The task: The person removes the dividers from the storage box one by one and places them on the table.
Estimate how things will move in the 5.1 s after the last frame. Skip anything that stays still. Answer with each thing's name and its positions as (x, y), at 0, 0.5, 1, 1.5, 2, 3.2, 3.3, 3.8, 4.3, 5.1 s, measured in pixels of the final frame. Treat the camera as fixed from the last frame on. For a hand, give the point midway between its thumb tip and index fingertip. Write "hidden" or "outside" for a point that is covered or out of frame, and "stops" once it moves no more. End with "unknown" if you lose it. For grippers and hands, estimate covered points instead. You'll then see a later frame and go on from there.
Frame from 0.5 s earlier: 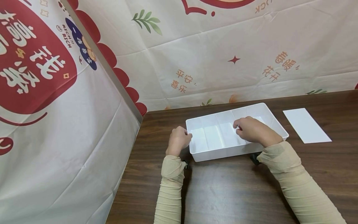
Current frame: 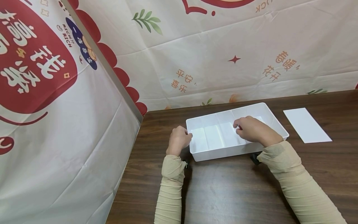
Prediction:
white plastic divider: (237, 129) (237, 129) (237, 129) (237, 127) (237, 126) (238, 124) (238, 124) (239, 123) (240, 122) (242, 120)
right hand: (242, 131) (242, 130) (241, 127) (241, 125) (242, 123) (241, 121) (241, 120) (243, 119) (243, 118) (246, 115)

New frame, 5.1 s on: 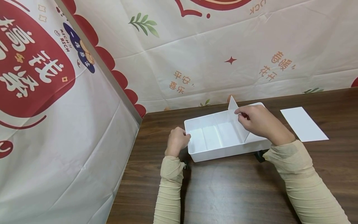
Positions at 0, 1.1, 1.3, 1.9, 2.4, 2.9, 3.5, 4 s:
white plastic divider: (238, 120) (242, 117) (243, 116) (257, 115) (281, 110) (308, 106) (325, 111) (339, 118)
right hand: (243, 115) (248, 112) (249, 112) (263, 110) (289, 105) (317, 100) (334, 105) (350, 111)

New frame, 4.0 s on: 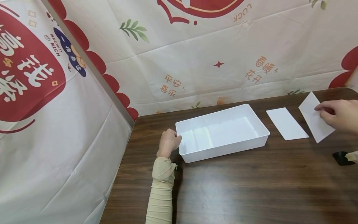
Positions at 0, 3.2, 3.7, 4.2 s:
white plastic divider: (317, 117) hidden (312, 124) (312, 124)

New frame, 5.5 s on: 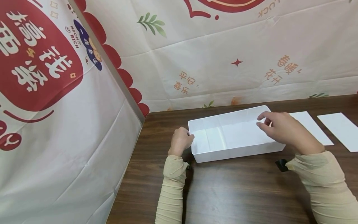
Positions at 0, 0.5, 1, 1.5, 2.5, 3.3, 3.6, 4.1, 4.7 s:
right hand: (263, 123) (242, 126) (231, 127) (227, 130) (225, 132) (224, 137) (226, 137) stops

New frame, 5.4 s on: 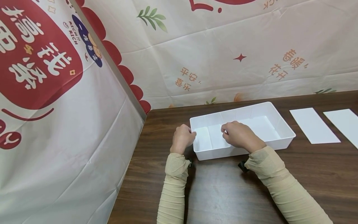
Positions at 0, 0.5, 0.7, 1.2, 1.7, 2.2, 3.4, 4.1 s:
right hand: (230, 134) (230, 133) (230, 133) (230, 132) (229, 130) (229, 127) (229, 123) (230, 122)

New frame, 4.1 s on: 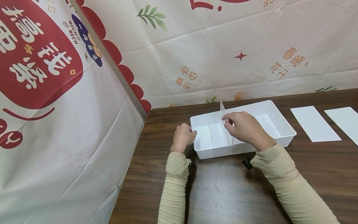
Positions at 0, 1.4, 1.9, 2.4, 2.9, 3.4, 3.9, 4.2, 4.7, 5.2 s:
white plastic divider: (227, 124) (230, 120) (231, 120) (232, 120) (232, 120) (237, 121) (250, 120) (261, 121) (284, 122) (307, 126)
right hand: (230, 121) (235, 118) (236, 116) (236, 116) (237, 117) (243, 118) (256, 119) (268, 120) (293, 120) (317, 125)

